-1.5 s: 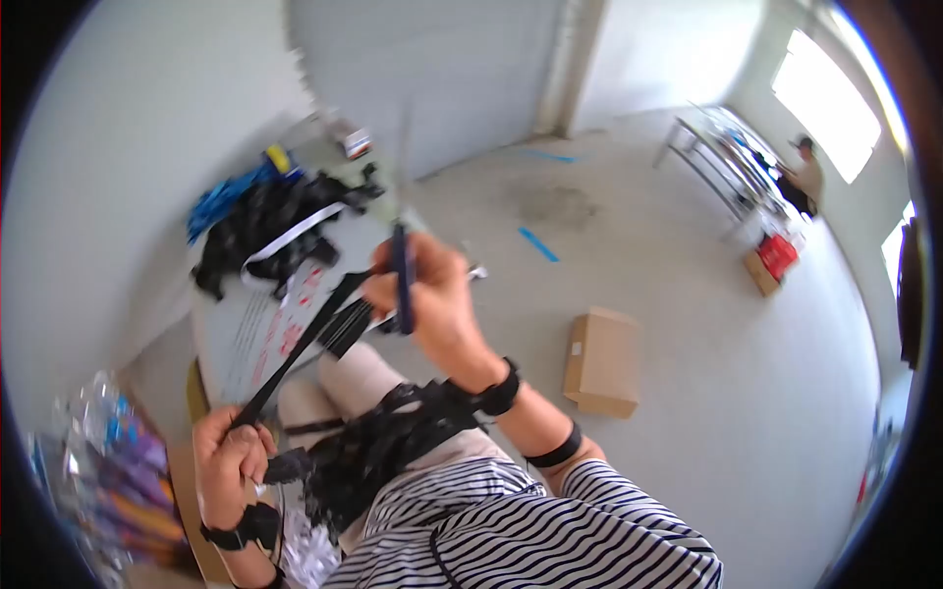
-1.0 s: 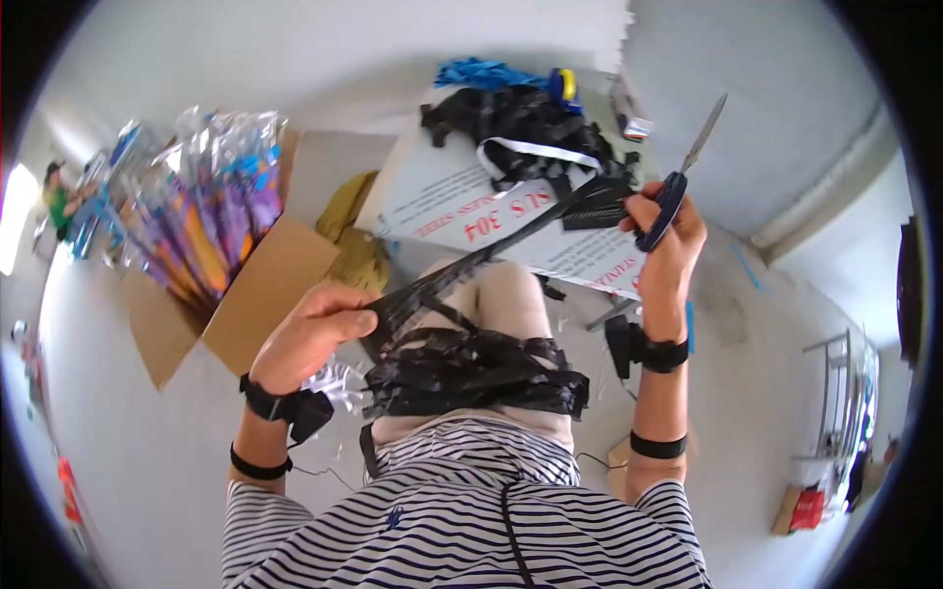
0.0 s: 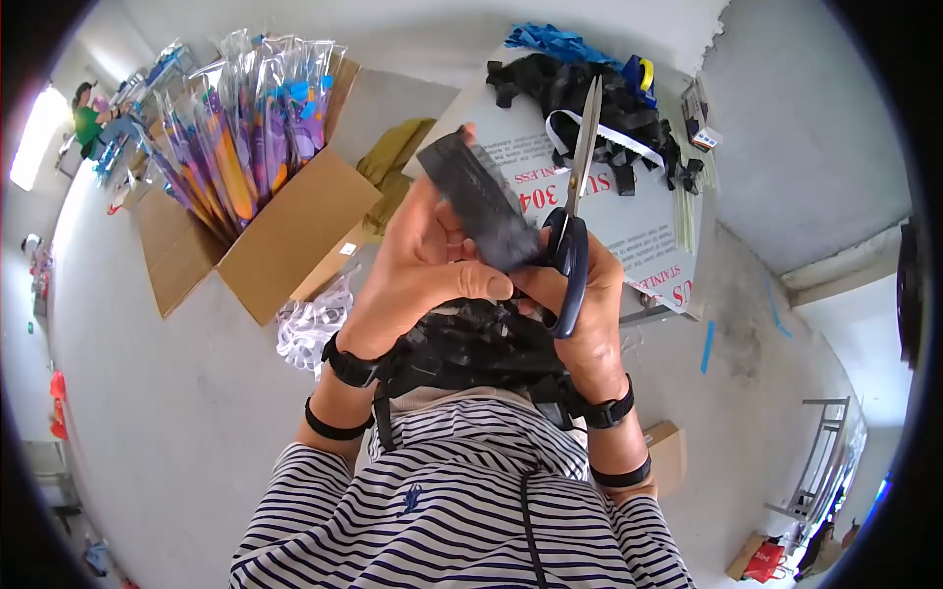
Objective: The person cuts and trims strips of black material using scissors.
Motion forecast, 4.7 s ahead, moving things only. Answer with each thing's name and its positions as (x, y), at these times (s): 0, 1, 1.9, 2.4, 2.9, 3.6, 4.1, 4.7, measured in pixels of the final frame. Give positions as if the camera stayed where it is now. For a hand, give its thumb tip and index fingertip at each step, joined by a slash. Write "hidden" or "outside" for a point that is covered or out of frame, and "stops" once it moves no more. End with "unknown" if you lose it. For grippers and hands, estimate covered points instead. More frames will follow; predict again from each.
dark-handled scissors: (570, 218) (537, 301) (527, 308) (527, 299) (525, 301) (527, 293) (528, 296) (523, 303)
bundle of black strips: (480, 203) (468, 172) (492, 189) (501, 200) (499, 201) (501, 208) (500, 199) (502, 208)
left hand: (507, 262)/(475, 139) (448, 203)/(438, 127) (480, 228)/(477, 136) (489, 256)/(492, 148) (488, 258)/(479, 131) (485, 284)/(475, 141) (497, 268)/(477, 139) (495, 257)/(491, 151)
right hand: (522, 274)/(533, 243) (520, 387)/(520, 330) (504, 361)/(519, 358) (499, 363)/(518, 347) (500, 352)/(519, 353) (500, 348)/(513, 344) (501, 345)/(524, 351) (494, 364)/(514, 350)

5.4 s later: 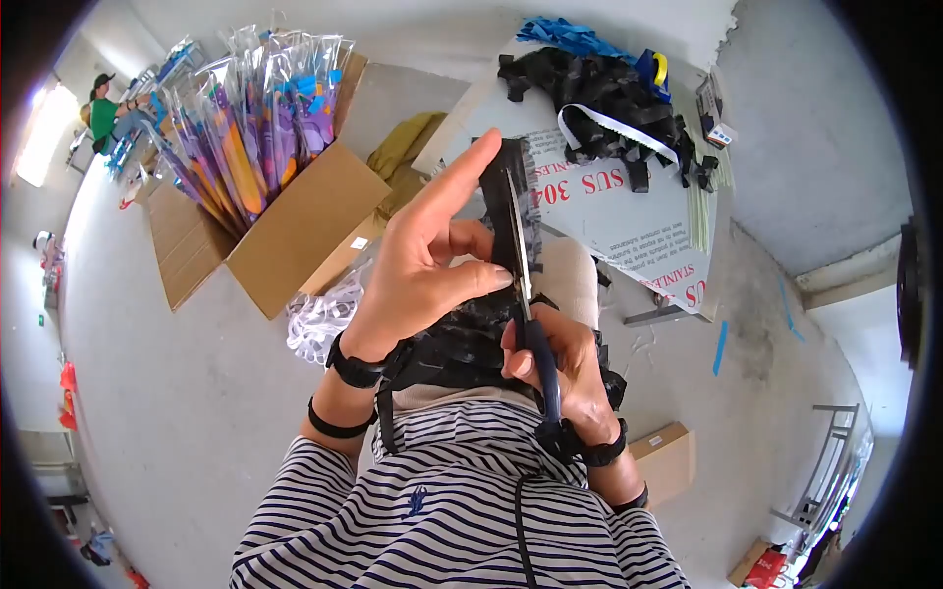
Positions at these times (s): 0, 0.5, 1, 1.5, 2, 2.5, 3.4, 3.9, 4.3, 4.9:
left hand: (496, 276)/(487, 142) (498, 286)/(493, 144) (504, 282)/(499, 145) (500, 230)/(490, 126) (508, 258)/(496, 138) (499, 285)/(491, 143) (503, 245)/(493, 135) (504, 265)/(495, 138) (501, 279)/(502, 140) (514, 261)/(490, 132)
right hand: (497, 359)/(514, 351) (513, 357)/(510, 338) (518, 341)/(517, 347) (511, 364)/(515, 355) (501, 352)/(519, 350) (498, 355)/(521, 347) (514, 365)/(523, 357) (502, 360)/(521, 356) (503, 358)/(523, 354) (509, 355)/(527, 354)

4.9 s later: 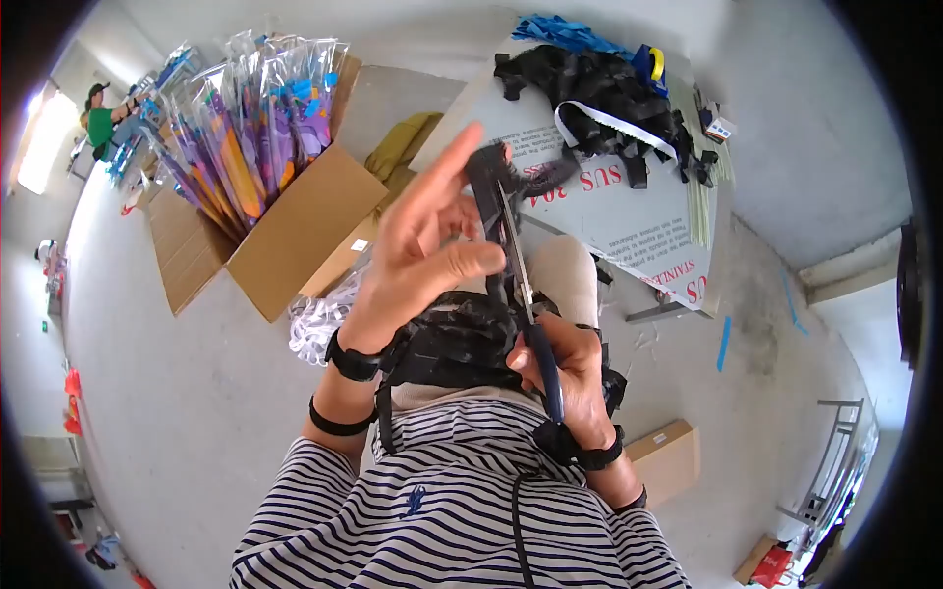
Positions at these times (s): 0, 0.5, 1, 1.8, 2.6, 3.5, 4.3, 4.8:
dark-handled scissors: (529, 309) (516, 313) (510, 310) (496, 308) (487, 306) (444, 295) (457, 299) (449, 288)
bundle of black strips: (495, 199) (479, 203) (459, 200) (441, 216) (419, 196) (370, 205) (380, 199) (383, 204)
left hand: (503, 259)/(477, 131) (475, 240)/(462, 132) (461, 256)/(443, 134) (447, 275)/(431, 139) (423, 242)/(396, 134) (385, 259)/(332, 151) (397, 265)/(345, 153) (398, 277)/(351, 153)
right hand: (502, 354)/(522, 353) (487, 372)/(514, 358) (483, 361)/(509, 357) (473, 350)/(495, 350) (465, 370)/(485, 349) (433, 358)/(450, 347) (436, 358)/(460, 339) (428, 344)/(455, 338)

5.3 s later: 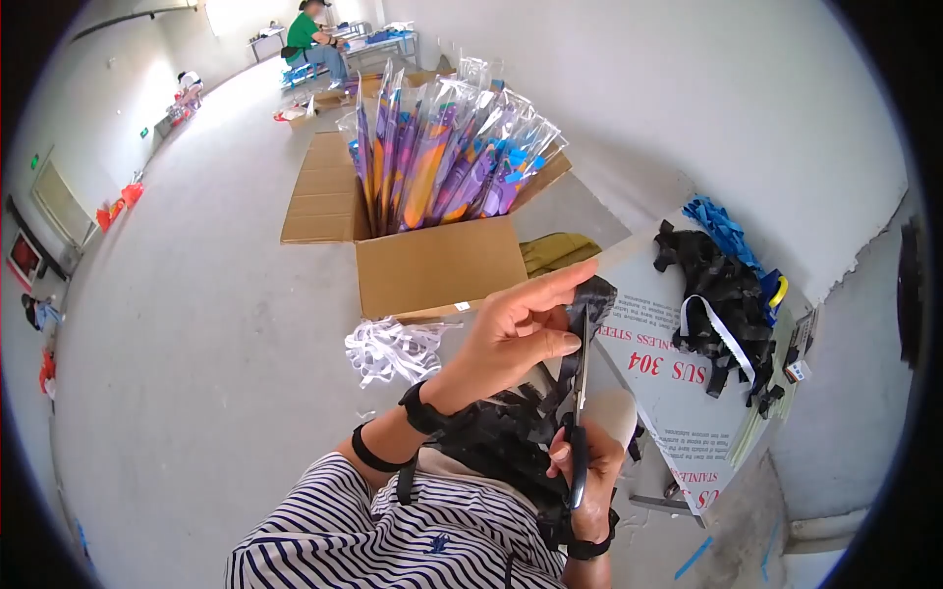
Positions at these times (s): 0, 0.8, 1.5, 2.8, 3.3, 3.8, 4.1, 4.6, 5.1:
bundle of black strips: (585, 321) (587, 312) (588, 320) (594, 312) (598, 330) (600, 328) (603, 335) (600, 329) (603, 342)
left hand: (571, 346)/(586, 266) (575, 368)/(587, 263) (574, 372)/(589, 269) (583, 355)/(588, 259) (582, 370)/(592, 279) (576, 378)/(589, 279) (576, 387)/(590, 276) (585, 366)/(609, 339) (579, 367)/(585, 373)
right hand: (545, 445)/(557, 441) (552, 445)/(556, 445) (550, 444)/(558, 451) (543, 451)/(559, 448) (544, 453)/(559, 447) (545, 450)/(553, 444) (550, 448)/(556, 441) (561, 443)/(558, 442) (575, 450)/(555, 416)

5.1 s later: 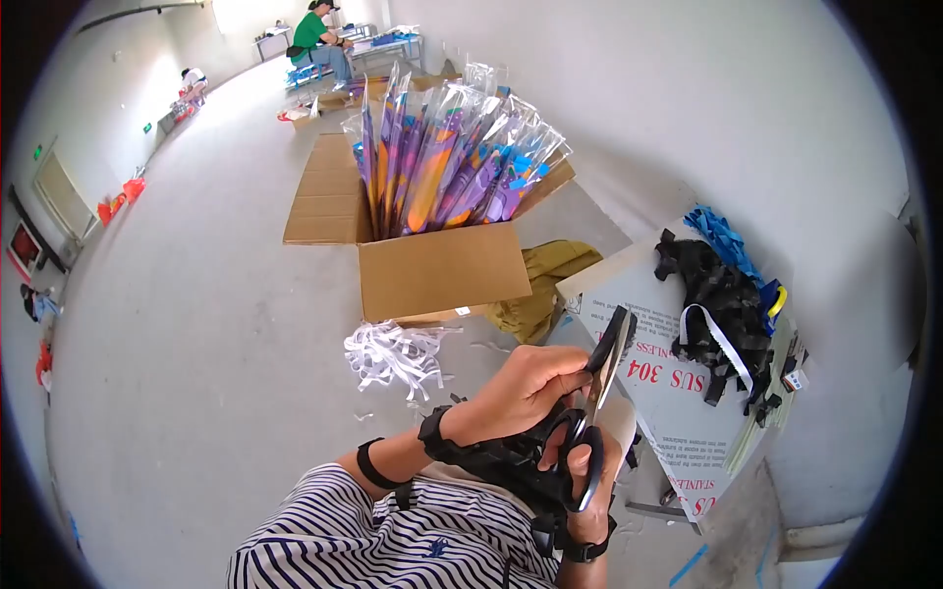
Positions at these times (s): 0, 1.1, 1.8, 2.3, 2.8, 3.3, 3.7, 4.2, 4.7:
dark-handled scissors: (592, 415) (670, 402) (600, 423) (649, 413) (699, 407) (674, 389) (656, 406) (661, 397) (718, 418)
bundle of black strips: (607, 349) (594, 412) (581, 433) (591, 438) (591, 424) (580, 388) (579, 405) (588, 410) (591, 387)
left hand: (582, 373)/(588, 379) (577, 419)/(575, 433) (574, 426)/(565, 438) (570, 451)/(561, 454) (559, 430)/(546, 431) (559, 387)/(539, 392) (569, 410)/(561, 401) (571, 415)/(558, 412) (528, 351)/(508, 349)
right hand: (579, 454)/(558, 422) (601, 434)/(638, 398) (591, 458)/(609, 442) (602, 451)/(619, 435) (633, 430)/(658, 421) (627, 416)/(643, 406) (607, 431)/(638, 410) (608, 432)/(626, 420) (667, 441)/(689, 431)

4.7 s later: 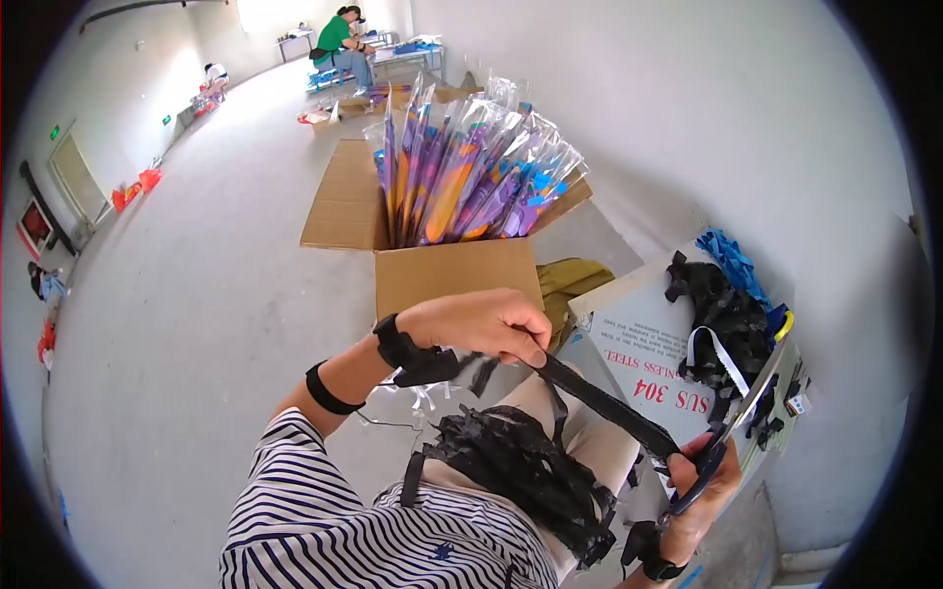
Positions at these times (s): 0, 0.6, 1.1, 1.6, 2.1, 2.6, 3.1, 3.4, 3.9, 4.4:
dark-handled scissors: (722, 436) (658, 507) (618, 543) (665, 534) (669, 537) (692, 509) (738, 411) (690, 402) (699, 424) (691, 414)
bundle of black strips: (601, 402) (549, 462) (525, 486) (540, 492) (540, 492) (540, 492) hidden hidden hidden hidden
bundle of black strips: hidden hidden hidden (746, 344) (764, 328) (760, 293) (667, 421) (628, 411) (601, 456) (594, 456)
white strip: (722, 353) (722, 353) (722, 353) (722, 353) (738, 369) (717, 390) stops
left hand: (543, 364)/(524, 361) (476, 397)/(468, 395) (450, 413)/(454, 410) (659, 373)/(666, 358) (760, 325)/(762, 315) (745, 261)/(748, 252) (674, 404)/(689, 399) (620, 408)/(629, 400) (172, 502)/(216, 404) (639, 435)/(640, 382)
right hand: (672, 456)/(693, 448) (624, 525)/(641, 520) (593, 554)/(603, 552) (640, 537)/(644, 542) (648, 539)/(649, 544) (670, 512)/(670, 516) (684, 434)/(709, 418) (637, 433)/(655, 418) (641, 457)/(657, 441) (640, 454)/(657, 436)

